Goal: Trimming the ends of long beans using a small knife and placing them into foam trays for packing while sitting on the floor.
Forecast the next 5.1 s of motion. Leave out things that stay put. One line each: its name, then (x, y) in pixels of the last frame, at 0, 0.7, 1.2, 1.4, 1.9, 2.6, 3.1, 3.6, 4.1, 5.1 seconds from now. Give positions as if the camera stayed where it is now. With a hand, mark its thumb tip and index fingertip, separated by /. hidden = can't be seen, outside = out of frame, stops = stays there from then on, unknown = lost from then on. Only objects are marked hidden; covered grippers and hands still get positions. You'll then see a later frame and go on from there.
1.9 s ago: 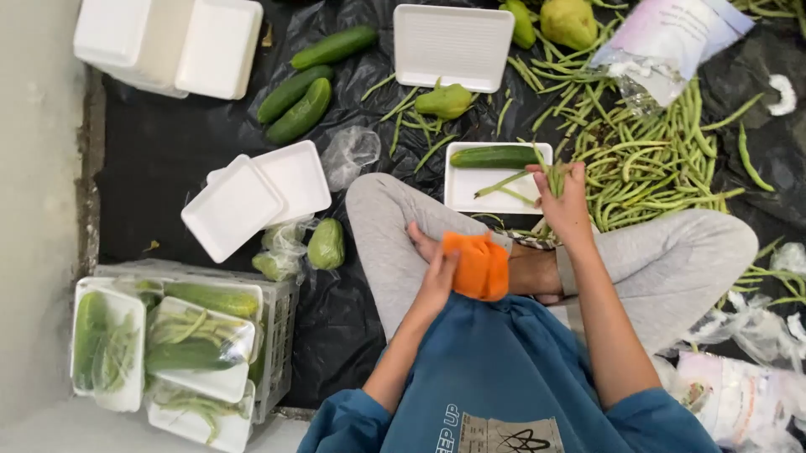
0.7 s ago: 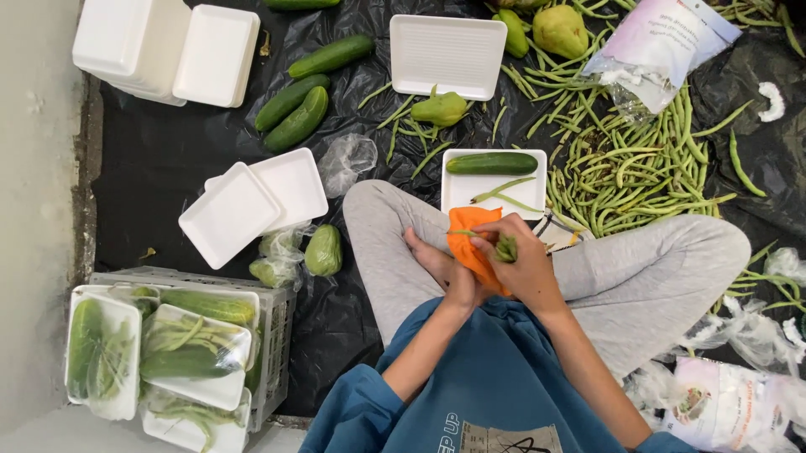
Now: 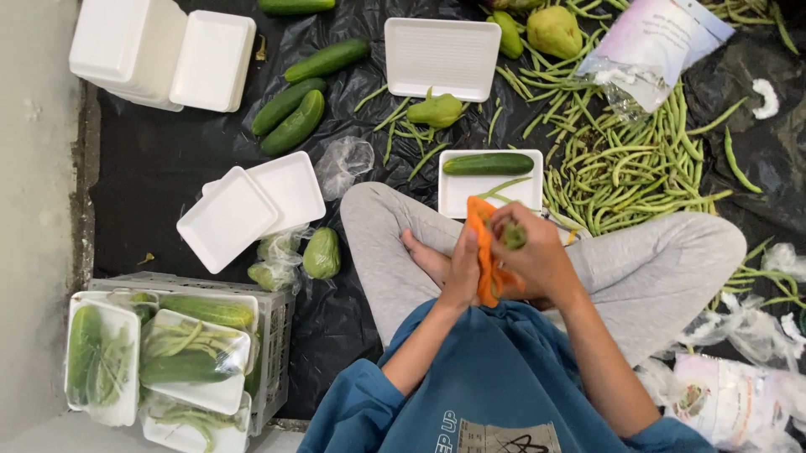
orange cloth: (486, 249) (491, 245) (488, 223) (490, 258) (501, 242) (501, 246) (462, 237) (474, 229) (480, 224) (444, 210)
bunch of green beans: (511, 234) (599, 205) (513, 235) (516, 235) (551, 225) (590, 223) (610, 217) (491, 246) (486, 266) (570, 280)
left hand: (470, 233)/(480, 214) (488, 228)/(481, 232) (470, 233)/(480, 220) (478, 234)/(505, 238) (509, 238)/(506, 253) (507, 243)/(501, 247) (443, 220)/(435, 218) (463, 203)/(493, 209) (455, 199)/(469, 207) (408, 188)/(426, 177)
right hand: (484, 242)/(492, 222) (568, 180)/(578, 177) (482, 222)/(491, 222) (483, 231)/(485, 229) (509, 217)/(512, 220) (540, 200)/(549, 198) (566, 186)/(574, 184) (481, 237)/(469, 224) (492, 254)/(473, 245) (527, 244)/(537, 249)

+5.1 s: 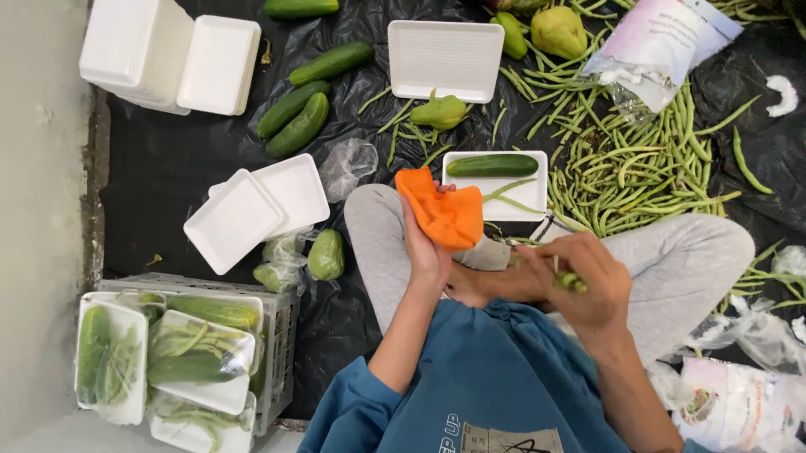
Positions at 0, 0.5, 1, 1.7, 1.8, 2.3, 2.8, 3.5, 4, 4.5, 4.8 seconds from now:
orange cloth: (443, 210) (497, 232) (516, 265) (477, 237) (494, 235) (498, 241) (518, 256) (457, 228) (461, 208) (497, 219) (504, 263)
bunch of green beans: (569, 279) (525, 240) (598, 212) (607, 210) (570, 212) (526, 218) (565, 208) (562, 228) (552, 234) (544, 231) (551, 227)
left hand: (406, 188)/(425, 177) (490, 232)/(495, 211) (525, 251)/(521, 269) (462, 238)/(476, 216) (476, 239)/(490, 216) (499, 245)/(494, 213) (526, 247)/(522, 226) (457, 224)/(454, 201) (458, 208)/(451, 221) (494, 239)/(480, 223) (495, 248)/(504, 238)
right hand: (525, 243)/(535, 248) (500, 234)/(497, 228) (548, 194)/(552, 203) (553, 188)/(576, 196) (538, 187)/(545, 198) (506, 199)/(506, 211) (558, 184)/(550, 198) (523, 220)/(525, 213) (513, 219)/(521, 220) (502, 224)/(507, 221) (507, 217)/(508, 215)

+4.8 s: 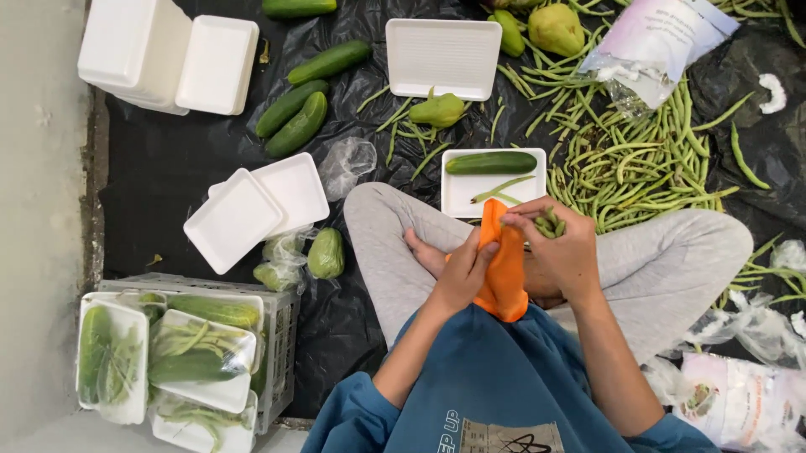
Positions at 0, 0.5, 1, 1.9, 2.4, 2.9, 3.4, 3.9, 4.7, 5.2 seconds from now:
orange cloth: (502, 262) (486, 269) (455, 220) (485, 268) (481, 267) (481, 267) (444, 246) (477, 241) (492, 277) (469, 254)
bunch of green beans: (549, 225) (609, 208) (569, 220) (569, 189) (537, 172) (522, 165) (553, 189) (516, 226) (550, 216) (495, 259)
single green bean: hidden (518, 224) (507, 198) (522, 203) (502, 188) (484, 175) (480, 183) stops
left hand: (493, 247)/(503, 237) (473, 250)/(462, 235) (442, 236)/(422, 215) (482, 286)/(467, 269) (472, 287)/(466, 272) (470, 284)/(469, 271) (413, 242)/(407, 227) (482, 253)/(472, 223) (498, 265)/(509, 251) (441, 241)/(465, 237)
right hand: (505, 216)/(507, 214) (556, 191)/(565, 193) (542, 209)/(525, 192) (537, 189)/(539, 179) (534, 181)/(528, 169) (508, 167)/(505, 165) (528, 183)/(543, 195) (476, 230)/(481, 224) (505, 202)/(501, 201) (479, 249)/(467, 241)

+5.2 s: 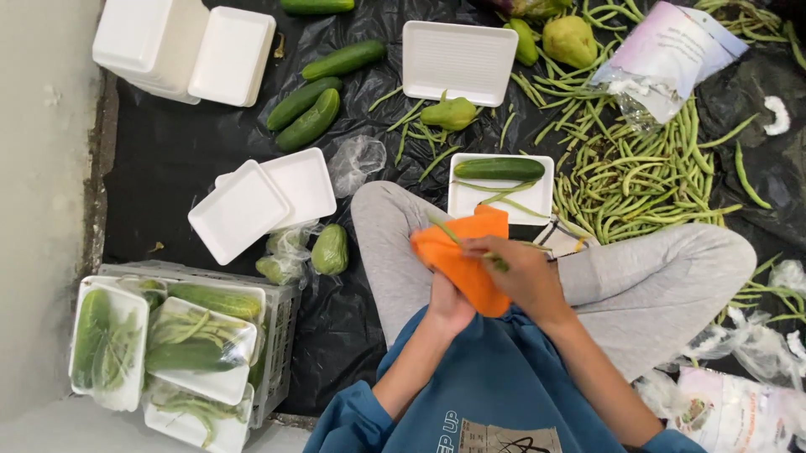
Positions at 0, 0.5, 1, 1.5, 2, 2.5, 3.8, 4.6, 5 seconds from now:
orange cloth: (469, 257) (457, 239) (452, 235) (424, 230) (487, 254) (493, 286) (475, 237) (451, 237) (390, 221)
bunch of green beans: (497, 262) (497, 272) (481, 294) (528, 287) (512, 279) (538, 271) (502, 263) (492, 280) (537, 281)
left hand: (441, 243)/(465, 240) (448, 237)/(466, 236) (447, 226)/(420, 222) (434, 241)/(418, 221) (484, 257)/(470, 236) (494, 270)/(490, 273) (472, 247)/(448, 227) (426, 228)/(423, 222) (399, 223)/(410, 205)
right hand: (481, 252)/(471, 243) (486, 267)/(470, 249) (467, 288)/(472, 286) (510, 270)/(502, 260) (498, 266)/(489, 252) (505, 250)/(511, 258) (484, 257)/(486, 239) (475, 277)/(479, 269) (510, 279)/(510, 270)

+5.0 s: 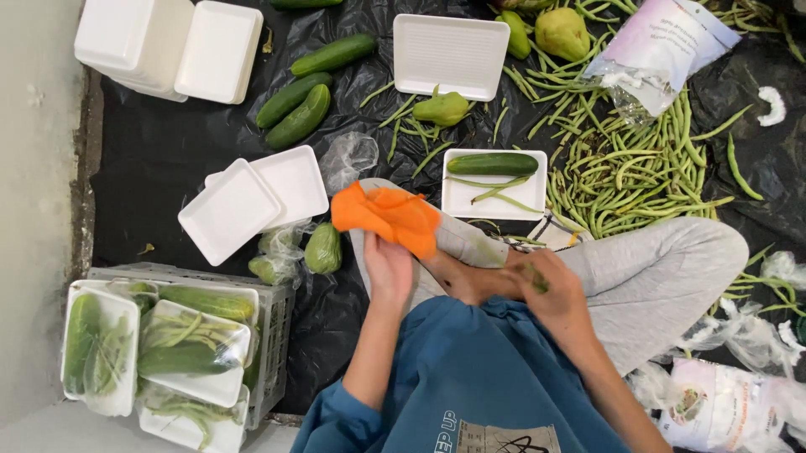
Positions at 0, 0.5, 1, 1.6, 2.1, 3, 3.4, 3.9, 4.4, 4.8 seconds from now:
orange cloth: (388, 218) (498, 250) (508, 277) (498, 265) (478, 233) (401, 223) (483, 271) (490, 277) (466, 273) (446, 270)
bunch of green beans: (536, 278) (534, 260) (558, 254) (586, 258) (512, 270) (546, 285) (512, 266) (553, 242) (556, 204) (538, 200)
single green bean: hidden hidden hidden (532, 233) (454, 229) (485, 245) (496, 245) (510, 246) (498, 183) (511, 198)
left hand: (397, 220)/(408, 201) (504, 276)/(489, 236) (496, 262)/(497, 272) (443, 253)/(470, 242) (453, 248)/(469, 237) (437, 235)/(439, 223) (483, 274)/(495, 256) (477, 266)/(485, 261) (442, 258)/(458, 257) (409, 254)/(434, 245)
right hand: (509, 276)/(509, 267) (513, 261)/(505, 248) (513, 250)/(515, 242) (534, 235)/(543, 230) (482, 259)/(482, 245) (508, 284)/(513, 270) (489, 261)/(488, 254) (520, 237)/(518, 233) (521, 197)/(527, 194) (536, 201)/(528, 192)

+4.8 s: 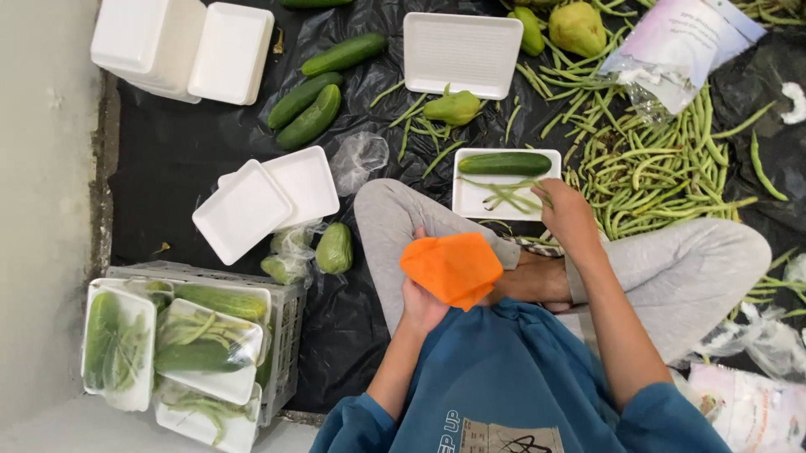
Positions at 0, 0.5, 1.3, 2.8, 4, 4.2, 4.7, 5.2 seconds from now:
orange cloth: (452, 268) (476, 245) (484, 258) (504, 292) (506, 286) (511, 286) (472, 266) (483, 234)
bunch of green beans: (545, 196) (482, 250) (535, 248) (543, 260) (542, 259) (565, 252) (653, 240) (508, 276)
left hand: (415, 252)/(440, 243) (443, 236)/(461, 237) (461, 241)/(460, 230) (488, 272)/(508, 278) (491, 267)/(504, 278) (500, 269)/(508, 282) (454, 261)/(468, 249) (467, 242)/(468, 226)
right hand: (544, 198)/(535, 188) (468, 245)/(456, 217) (543, 213)/(504, 236) (506, 262)/(502, 254) (508, 258)/(506, 253) (523, 251)/(525, 246) (593, 220)/(603, 212) (493, 265)/(491, 251)

